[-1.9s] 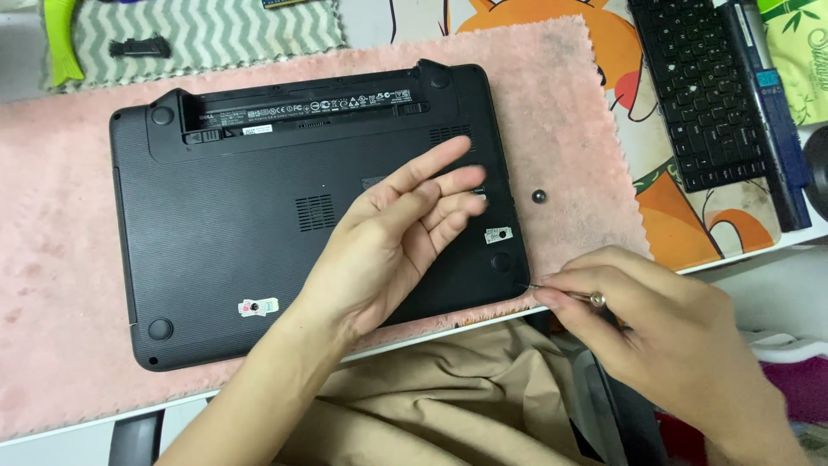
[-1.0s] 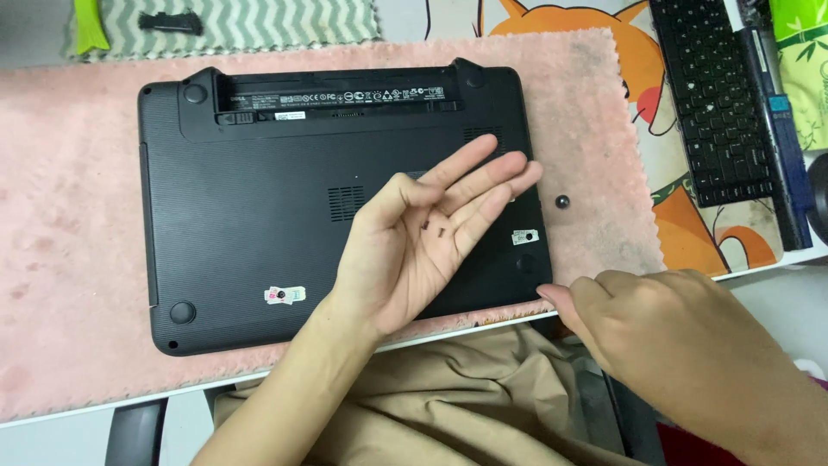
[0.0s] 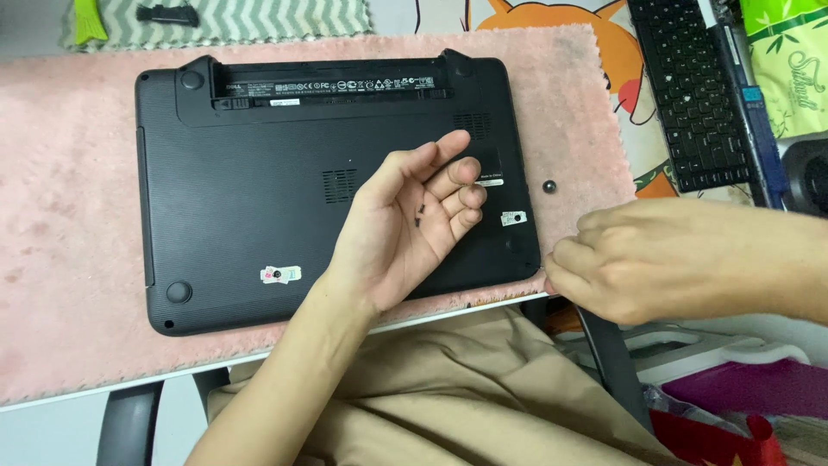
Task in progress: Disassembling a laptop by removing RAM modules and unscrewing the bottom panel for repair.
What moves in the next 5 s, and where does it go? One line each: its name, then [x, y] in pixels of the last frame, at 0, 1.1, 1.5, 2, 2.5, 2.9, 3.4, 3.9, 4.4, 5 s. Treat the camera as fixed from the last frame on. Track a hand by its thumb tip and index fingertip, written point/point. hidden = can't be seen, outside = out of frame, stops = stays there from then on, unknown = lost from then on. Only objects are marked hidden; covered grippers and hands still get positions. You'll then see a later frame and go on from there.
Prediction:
small silver screwdriver: hidden hidden hidden hidden hidden hidden hidden hidden [559, 267] [632, 235]
left hand: [432, 152]/[466, 141] [426, 151]/[457, 143] [433, 152]/[464, 150] [434, 148]/[460, 151] [438, 150]/[465, 152] [438, 150]/[465, 156] [438, 151]/[466, 156] [532, 261]/[528, 248] [548, 274]/[533, 272] [497, 266]/[515, 274]
right hand: [572, 265]/[595, 277] [560, 265]/[553, 255] [543, 279]/[601, 270] [551, 276]/[607, 258] [543, 269]/[605, 254] [537, 289]/[592, 267] [606, 271]/[596, 283] [610, 273]/[562, 275] [596, 295]/[545, 281] [661, 255]/[644, 235]

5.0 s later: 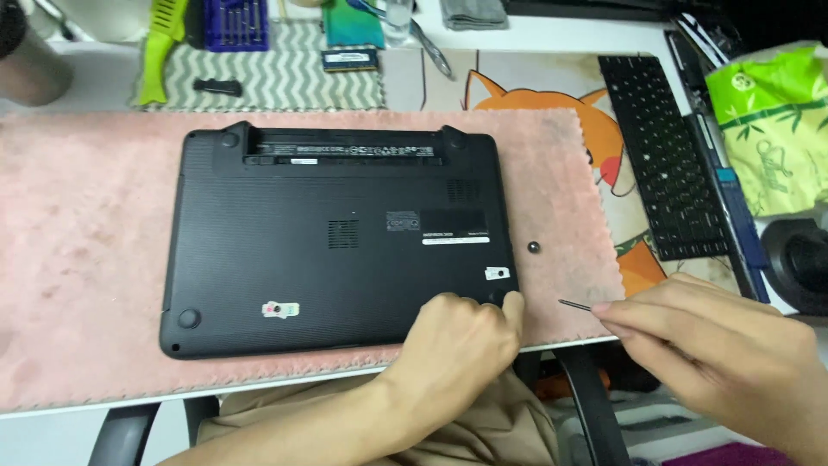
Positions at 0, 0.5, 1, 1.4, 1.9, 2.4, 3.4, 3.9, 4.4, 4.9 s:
small silver screwdriver: [589, 308] [609, 282] [457, 211] [397, 180] [292, 182] [166, 301] [165, 330] [164, 346] hidden hidden
left hand: [478, 326]/[494, 335] [502, 286]/[489, 279] [328, 175]/[338, 198] [283, 169]/[309, 193] [116, 209]/[153, 159] outside/[47, 267] [135, 366]/[184, 345] [162, 353]/[169, 336] [126, 367]/[140, 385] [145, 362]/[169, 304]
right hand: [615, 329]/[598, 309] [598, 282]/[595, 269] [456, 217]/[447, 193] [404, 194]/[390, 170] [312, 203]/[298, 188] [162, 312]/[161, 309] [99, 362]/[79, 352] [115, 349]/[104, 345] [96, 362]/[65, 361] [103, 362]/[74, 360]

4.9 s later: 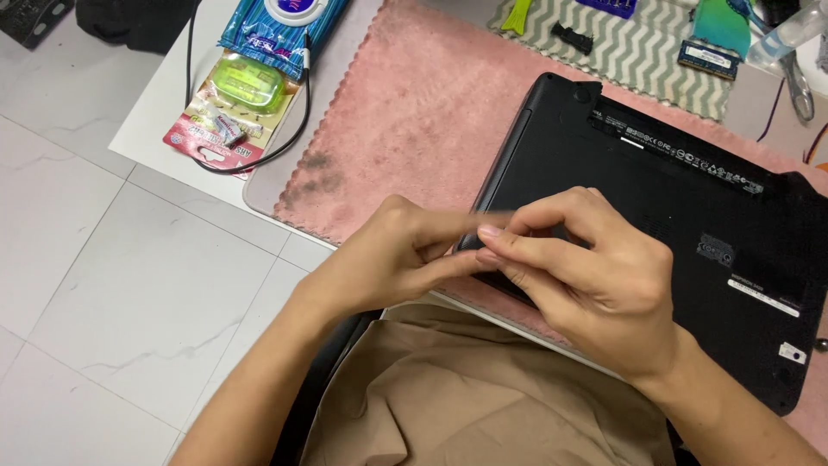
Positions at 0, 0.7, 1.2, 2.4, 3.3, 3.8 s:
small silver screwdriver: hidden [480, 244] [478, 243] [629, 260] [588, 269] [592, 259]
left hand: [494, 263]/[522, 223] [468, 274]/[474, 243] [467, 262]/[475, 244] stops
right hand: [490, 249]/[482, 238] [473, 250]/[474, 224] [482, 241]/[489, 227] [618, 261]/[655, 240] [613, 255]/[595, 249] [596, 257]/[614, 241]

